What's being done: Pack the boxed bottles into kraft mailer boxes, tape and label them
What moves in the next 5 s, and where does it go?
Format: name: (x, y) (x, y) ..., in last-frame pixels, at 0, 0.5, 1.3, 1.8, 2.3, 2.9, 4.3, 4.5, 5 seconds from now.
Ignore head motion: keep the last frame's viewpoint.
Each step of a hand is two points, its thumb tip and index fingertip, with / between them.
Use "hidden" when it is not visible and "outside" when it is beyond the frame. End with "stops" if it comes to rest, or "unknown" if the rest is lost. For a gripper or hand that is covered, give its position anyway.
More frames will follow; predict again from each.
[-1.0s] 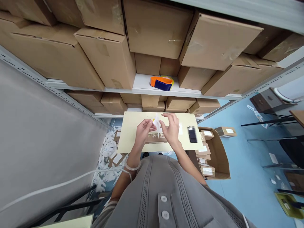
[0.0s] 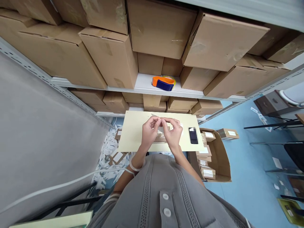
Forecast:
white shipping label: (161, 128) (158, 119) (155, 116) (150, 119) (140, 121) (133, 122) (163, 123) (161, 120) (160, 124)
white label backing paper: (161, 128) (153, 126) (133, 122) (122, 129) (86, 148) hidden hidden hidden hidden
left hand: (162, 120)/(161, 121) (148, 123)/(148, 124) (121, 128)/(122, 129) (106, 137)/(107, 138) (78, 158)/(80, 160) (71, 167)/(72, 165) (152, 128)/(154, 126) (155, 126)/(153, 125) (153, 127)/(150, 127)
right hand: (163, 121)/(161, 120) (168, 118)/(166, 119) (171, 116)/(168, 117) (166, 117)/(164, 117) (149, 116)/(150, 117) (142, 116)/(142, 117) (177, 119)/(173, 120) (180, 119)/(175, 121) (172, 123)/(171, 123)

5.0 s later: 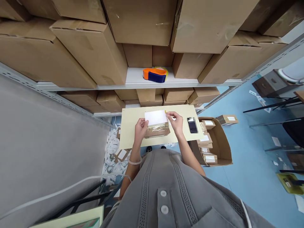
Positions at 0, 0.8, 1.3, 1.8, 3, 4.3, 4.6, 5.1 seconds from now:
white shipping label: (156, 117) (156, 126) stops
left hand: (149, 121)/(147, 122) (149, 127)/(149, 129) (150, 128)/(150, 129) (149, 128)/(149, 128) (148, 131)/(150, 124) (148, 131)/(149, 124) (147, 135)/(144, 126) (140, 176)/(125, 177)
right hand: (168, 115)/(167, 115) (166, 125)/(165, 122) (166, 125)/(165, 123) (165, 125)/(164, 124) (166, 129)/(163, 122) (164, 127)/(161, 124) (165, 129)/(162, 122) (167, 143)/(161, 135)

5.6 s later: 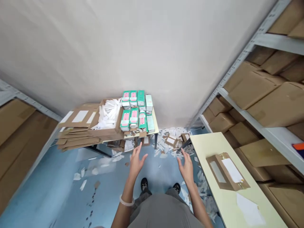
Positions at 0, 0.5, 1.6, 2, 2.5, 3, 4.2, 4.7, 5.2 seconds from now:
white shipping label: (232, 170) (232, 170) (232, 170) (232, 170) (229, 169) (253, 200) outside stops
taped kraft mailer box: (228, 172) (228, 172) (228, 172) (228, 172) (213, 172) (211, 193) outside stops
left hand: (145, 153)/(141, 143) (121, 160)/(115, 150) (209, 160)/(206, 149) (220, 159)/(215, 148) (225, 160)/(220, 155) (247, 185)/(239, 177) outside (259, 219)/(254, 210) (199, 165)/(194, 155)
right hand: (178, 158)/(180, 148) (149, 155)/(151, 144) (247, 191)/(255, 189) (239, 184)/(241, 189) (238, 181)/(235, 185) (267, 221)/(260, 227) unknown

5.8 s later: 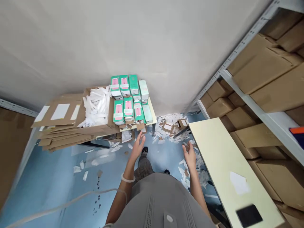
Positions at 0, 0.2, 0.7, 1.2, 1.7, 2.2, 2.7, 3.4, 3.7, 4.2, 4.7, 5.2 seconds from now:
green bottle box: (128, 108) (128, 108) (128, 108) (128, 108) (130, 106) (140, 111) (177, 123) (225, 136) (236, 137) (229, 145) (223, 146) (225, 144)
left hand: (145, 136)/(142, 130) (123, 124)/(121, 119) (115, 121)/(115, 117) (122, 118)/(124, 115) (123, 118)/(124, 117) (134, 117)/(134, 116) (179, 128)/(174, 125) (225, 144)/(222, 134) (237, 144)/(233, 134) (233, 144)/(233, 141) (224, 146)/(224, 144) (224, 147)/(223, 144)
right hand: (184, 145)/(188, 140) (156, 127)/(161, 121) (131, 120)/(135, 113) (124, 115)/(130, 106) (127, 115)/(135, 106) (139, 118)/(148, 110) (177, 138)/(185, 126) (217, 144)/(228, 143) (225, 144)/(237, 145) (231, 149)/(227, 147) (227, 150)/(220, 148) (230, 152)/(227, 151)

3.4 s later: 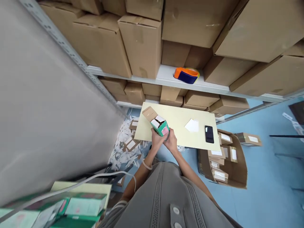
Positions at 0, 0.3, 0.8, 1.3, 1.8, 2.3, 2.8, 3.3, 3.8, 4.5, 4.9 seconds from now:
green bottle box: (160, 127) (165, 118) (168, 128) (168, 129) (167, 128) (164, 126) (164, 127) (168, 119) (167, 120) (164, 122) (168, 123)
white bottle with silver lid: hidden hidden (168, 127) (168, 128) (167, 127) (167, 128) (167, 129) (176, 117) (195, 111) (193, 115) (180, 112)
left hand: (167, 134)/(157, 129) (170, 125)/(162, 118) (169, 127)/(167, 121) (168, 128)/(166, 124) (168, 128)/(166, 125) (164, 124)/(165, 125) (164, 124)/(165, 127) (165, 117)/(166, 119) (161, 113)/(162, 114) (159, 120)/(159, 119) (181, 114)/(180, 111)
right hand: (163, 138)/(167, 128) (166, 131)/(171, 120) (172, 125)/(170, 128) (171, 127)/(168, 131) (174, 129)/(172, 131) (169, 132)/(166, 125) (167, 134)/(165, 126) (175, 122)/(176, 108) (211, 113)/(213, 110) (198, 123)/(189, 122) (187, 120)/(181, 121)

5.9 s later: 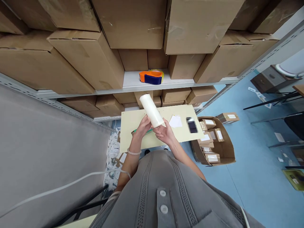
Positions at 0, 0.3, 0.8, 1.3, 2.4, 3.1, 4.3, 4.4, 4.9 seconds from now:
white bottle with silver lid: (152, 111) (152, 111) (156, 110) (161, 111) (159, 115) (164, 115) (160, 117) (157, 117) (151, 124)
left hand: (150, 116)/(155, 114) (153, 117)/(154, 114) (158, 121)/(151, 110) (158, 119)/(151, 109) (159, 122)/(148, 109) (158, 124)/(150, 113) (146, 123)/(147, 116) (142, 121)/(147, 117) (143, 122)/(153, 121)
right hand: (162, 118)/(154, 122) (161, 118)/(152, 123) (162, 116)/(162, 113) (158, 113)/(161, 111) (165, 114)/(162, 115) (167, 119)/(168, 113) (161, 123)/(164, 112) (159, 123)/(162, 112) (147, 133)/(149, 117)

